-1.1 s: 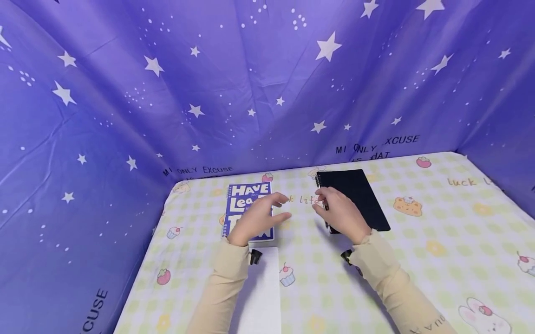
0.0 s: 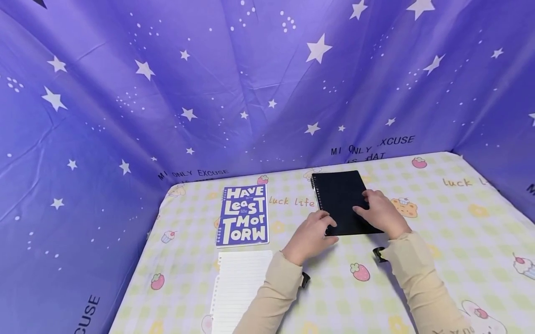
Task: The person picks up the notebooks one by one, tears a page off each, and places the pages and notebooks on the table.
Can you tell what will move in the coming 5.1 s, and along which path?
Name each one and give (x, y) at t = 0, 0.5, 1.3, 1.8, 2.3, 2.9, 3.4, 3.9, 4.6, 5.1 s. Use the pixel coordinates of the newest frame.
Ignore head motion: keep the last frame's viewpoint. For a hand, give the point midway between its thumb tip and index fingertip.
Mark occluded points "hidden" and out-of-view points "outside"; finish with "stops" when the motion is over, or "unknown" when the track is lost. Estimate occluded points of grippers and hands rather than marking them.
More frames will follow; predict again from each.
black spiral notebook: (344, 201) (344, 202) (344, 200) (345, 199) (346, 198) (346, 193) (343, 188) (341, 187) (336, 199) (326, 199)
left hand: (344, 233) (344, 229) (340, 227) (340, 224) (340, 224) (341, 224) (350, 215) (353, 189) (341, 174) (326, 175)
right hand: (366, 201) (370, 205) (378, 206) (380, 208) (383, 206) (379, 197) (377, 192) (361, 191) (340, 197) (326, 207)

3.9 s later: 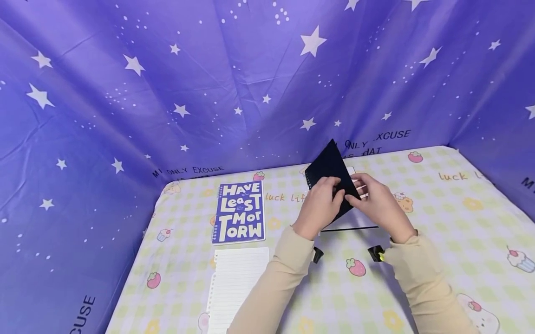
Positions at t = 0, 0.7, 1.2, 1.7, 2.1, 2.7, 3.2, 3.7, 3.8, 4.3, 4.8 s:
black spiral notebook: (337, 184) (331, 195) (322, 196) (316, 191) (315, 192) (315, 195) (313, 196) stops
left hand: (349, 186) (337, 171) (321, 172) (307, 175) (297, 179) (285, 186) (275, 194) (270, 202) (271, 204) (270, 211) (276, 204)
right hand: (357, 187) (336, 193) (322, 204) (315, 212) (311, 216) (306, 219) (306, 225) (311, 228) (312, 229) (310, 232) (308, 212)

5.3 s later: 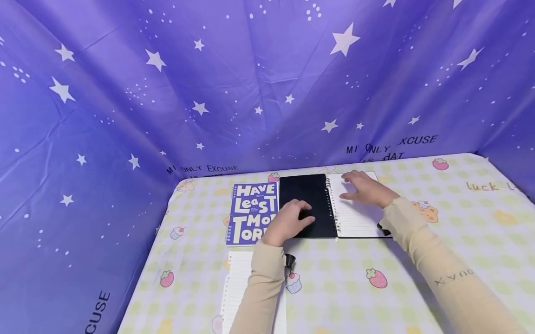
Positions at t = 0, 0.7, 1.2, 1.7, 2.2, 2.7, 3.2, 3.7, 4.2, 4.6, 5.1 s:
white lined notebook page: (360, 207) (360, 207) (360, 207) (362, 204) (363, 205) (363, 208) (360, 209) (358, 211) (360, 208) (361, 211) (362, 224)
left hand: (320, 214) (327, 224) unknown
right hand: (349, 188) (356, 182) (355, 184) (360, 183) (364, 178) (361, 190) (362, 193) (360, 200) (370, 207) (378, 219) (379, 241)

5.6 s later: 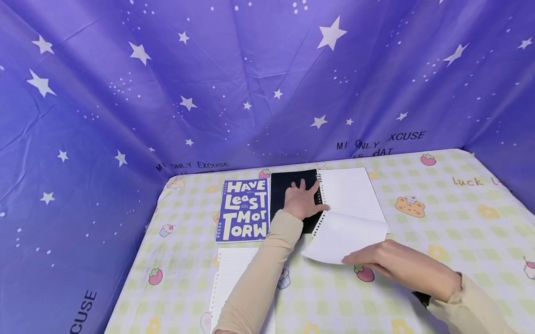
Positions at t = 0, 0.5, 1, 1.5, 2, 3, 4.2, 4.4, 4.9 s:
white lined notebook page: (345, 237) (344, 243) (345, 253) (345, 264) (344, 261) (344, 263) (349, 236) (349, 231) (352, 224)
left hand: (332, 193) (332, 193) (331, 193) (332, 193) (331, 192) (320, 197) (320, 208) (320, 212) (321, 205)
right hand: (360, 270) (354, 281) (357, 294) (354, 317) (352, 305) (358, 297) (376, 236) (378, 233) (381, 219)

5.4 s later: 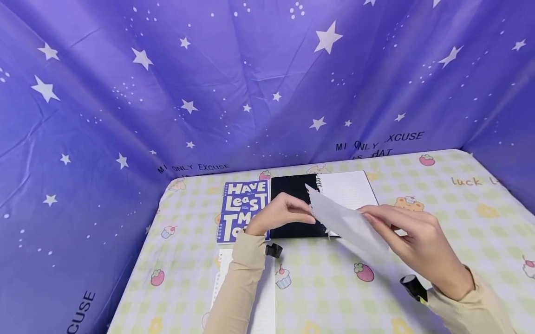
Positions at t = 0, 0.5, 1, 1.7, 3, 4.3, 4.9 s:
white lined notebook page: (349, 225) (348, 228) (351, 229) (350, 237) (351, 284) (353, 289) (353, 289)
left hand: (323, 221) (318, 226) (321, 219) (321, 229) (326, 274) (320, 242) (288, 205)
right hand: (374, 218) (375, 220) (380, 216) (383, 206) (365, 253) (350, 232) (328, 225)

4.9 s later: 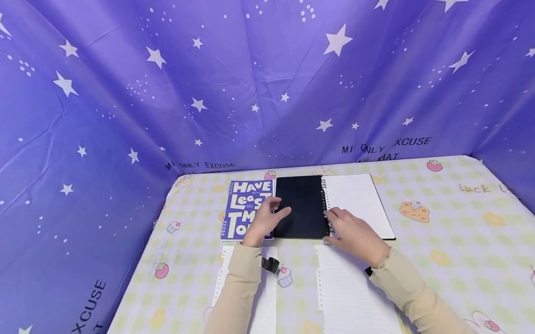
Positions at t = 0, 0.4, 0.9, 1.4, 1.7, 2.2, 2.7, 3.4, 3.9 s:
left hand: (292, 205) (289, 206) (290, 206) (286, 207) (285, 209) (285, 208) (288, 204) (294, 200) (300, 197)

